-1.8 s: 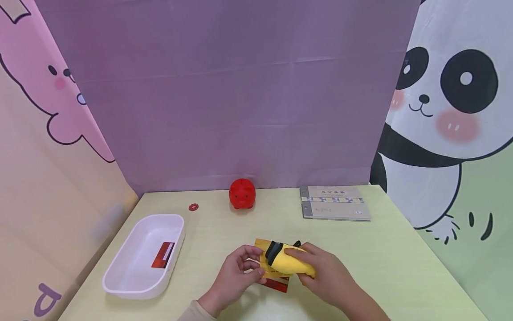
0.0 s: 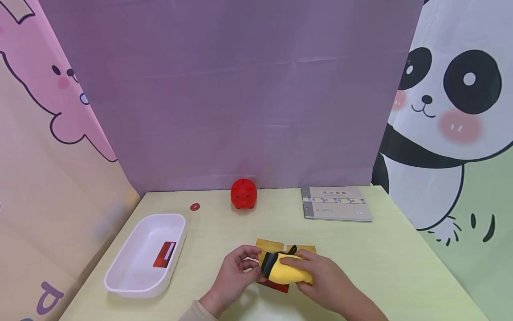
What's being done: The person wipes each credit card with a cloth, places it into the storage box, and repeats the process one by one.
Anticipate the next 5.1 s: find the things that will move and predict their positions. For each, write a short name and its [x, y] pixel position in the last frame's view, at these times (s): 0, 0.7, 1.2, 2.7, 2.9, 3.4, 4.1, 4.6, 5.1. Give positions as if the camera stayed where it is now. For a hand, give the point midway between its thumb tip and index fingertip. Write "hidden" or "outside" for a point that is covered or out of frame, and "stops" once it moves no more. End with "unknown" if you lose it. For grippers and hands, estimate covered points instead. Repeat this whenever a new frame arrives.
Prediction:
yellow and black handheld scanner: [286, 268] [289, 264] [297, 263] [309, 251] [310, 251] [310, 250] [294, 258] [284, 267] [291, 264]
left hand: [272, 257] [274, 259] [269, 256] [262, 251] [262, 249] [262, 250] [266, 252] [271, 257] [270, 256]
right hand: [298, 268] [300, 264] [306, 263] [319, 249] [319, 249] [318, 249] [303, 258] [295, 266] [301, 263]

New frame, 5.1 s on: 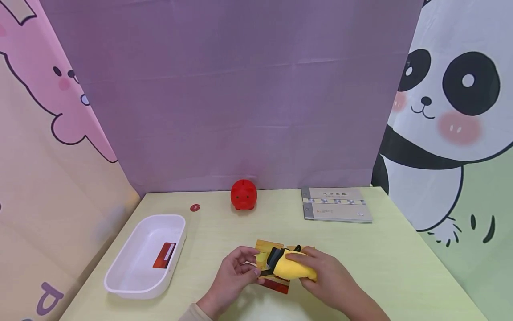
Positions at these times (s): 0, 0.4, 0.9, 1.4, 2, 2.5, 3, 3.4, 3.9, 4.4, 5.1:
yellow and black handheld scanner: [291, 265] [285, 268] [293, 265] [310, 254] [330, 244] [339, 243] stops
gold credit card: [267, 263] [268, 263] [268, 263] [270, 261] [266, 261] [264, 257] [260, 253] [252, 246] [230, 231] [195, 223] [154, 229]
left hand: [270, 257] [273, 261] [269, 257] [266, 256] [261, 252] [259, 251] [257, 247] [250, 243] [231, 232] [197, 226] [161, 231]
right hand: [301, 263] [296, 267] [303, 264] [319, 254] [337, 242] [344, 240] [344, 240] [345, 239] stops

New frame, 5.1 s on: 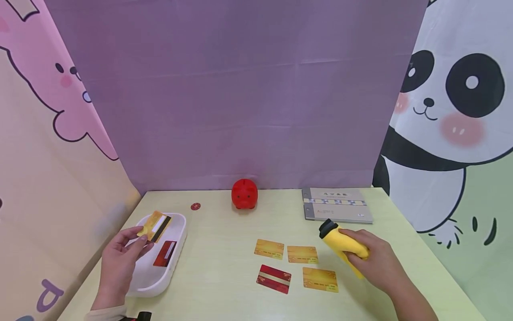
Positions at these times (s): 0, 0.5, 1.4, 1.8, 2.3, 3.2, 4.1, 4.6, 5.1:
yellow and black handheld scanner: [343, 241] [342, 241] [343, 242] [342, 242] [346, 241] [353, 240] stops
gold credit card: [155, 227] [158, 236] [163, 248] [163, 253] stops
left hand: [161, 230] [165, 235] [170, 246] [168, 244] [173, 238] [202, 229] [248, 232] [262, 239] [268, 240]
right hand: [349, 238] [348, 239] [348, 239] [347, 240] [351, 238] [358, 237] stops

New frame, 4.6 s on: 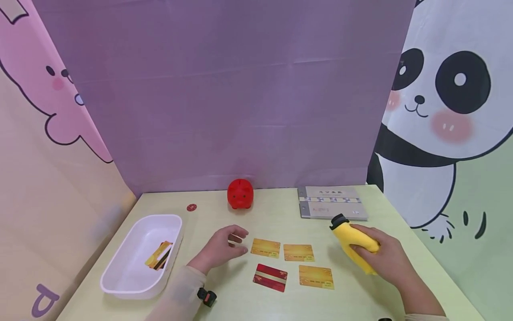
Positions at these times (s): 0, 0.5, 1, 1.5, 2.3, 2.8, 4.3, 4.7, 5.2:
yellow and black handheld scanner: [354, 235] [352, 237] [350, 238] [350, 239] [349, 240] [349, 240] [342, 242] [340, 244] [335, 244]
gold credit card: [265, 248] [265, 248] [265, 248] [265, 248] [267, 250] [263, 246] [260, 252] [265, 261] [268, 262]
left hand: [258, 238] [264, 239] [267, 242] [268, 245] [268, 246] [265, 243] [258, 242] [262, 251] [265, 252]
right hand: [358, 233] [355, 234] [354, 235] [353, 236] [353, 237] [353, 237] [347, 239] [345, 240] [339, 241]

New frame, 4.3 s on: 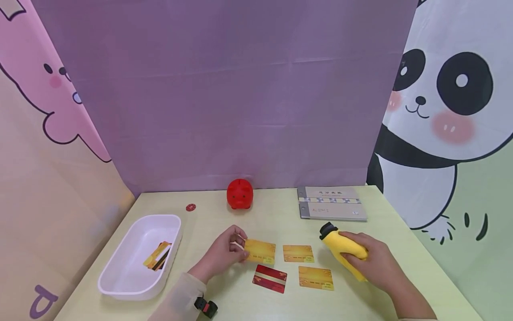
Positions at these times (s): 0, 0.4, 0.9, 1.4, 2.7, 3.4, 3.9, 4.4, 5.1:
yellow and black handheld scanner: [342, 243] [340, 245] [335, 245] [326, 241] [287, 261] [291, 261] [285, 265] [291, 262] [305, 252]
gold credit card: [260, 252] [264, 262] [268, 263] [267, 258] [265, 260] [267, 261] stops
left hand: [258, 243] [261, 252] [264, 253] [264, 249] [271, 253] [272, 254] [275, 256] [270, 253] [265, 250]
right hand: [347, 240] [345, 241] [339, 242] [330, 239] [294, 259] [299, 259] [293, 263] [298, 261] [311, 250]

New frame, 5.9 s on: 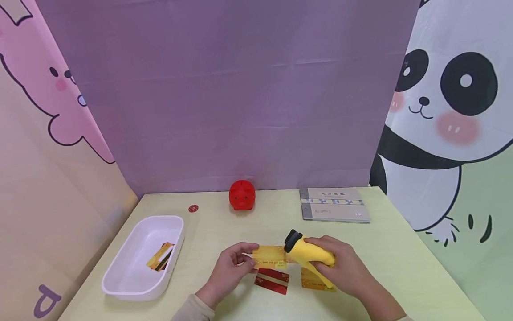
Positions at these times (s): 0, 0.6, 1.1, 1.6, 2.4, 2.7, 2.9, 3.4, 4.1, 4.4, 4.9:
yellow and black handheld scanner: [309, 251] [309, 249] [309, 250] [309, 250] [295, 259] [290, 264] [288, 267] [292, 267] [288, 267] [290, 268] [299, 261]
left hand: [266, 250] [264, 248] [261, 245] [263, 245] [270, 250] [273, 252] [274, 255] [272, 253] [276, 257] [274, 254] [269, 250]
right hand: [315, 248] [316, 247] [315, 247] [315, 246] [301, 258] [297, 262] [295, 265] [299, 264] [297, 265] [297, 267] [306, 260]

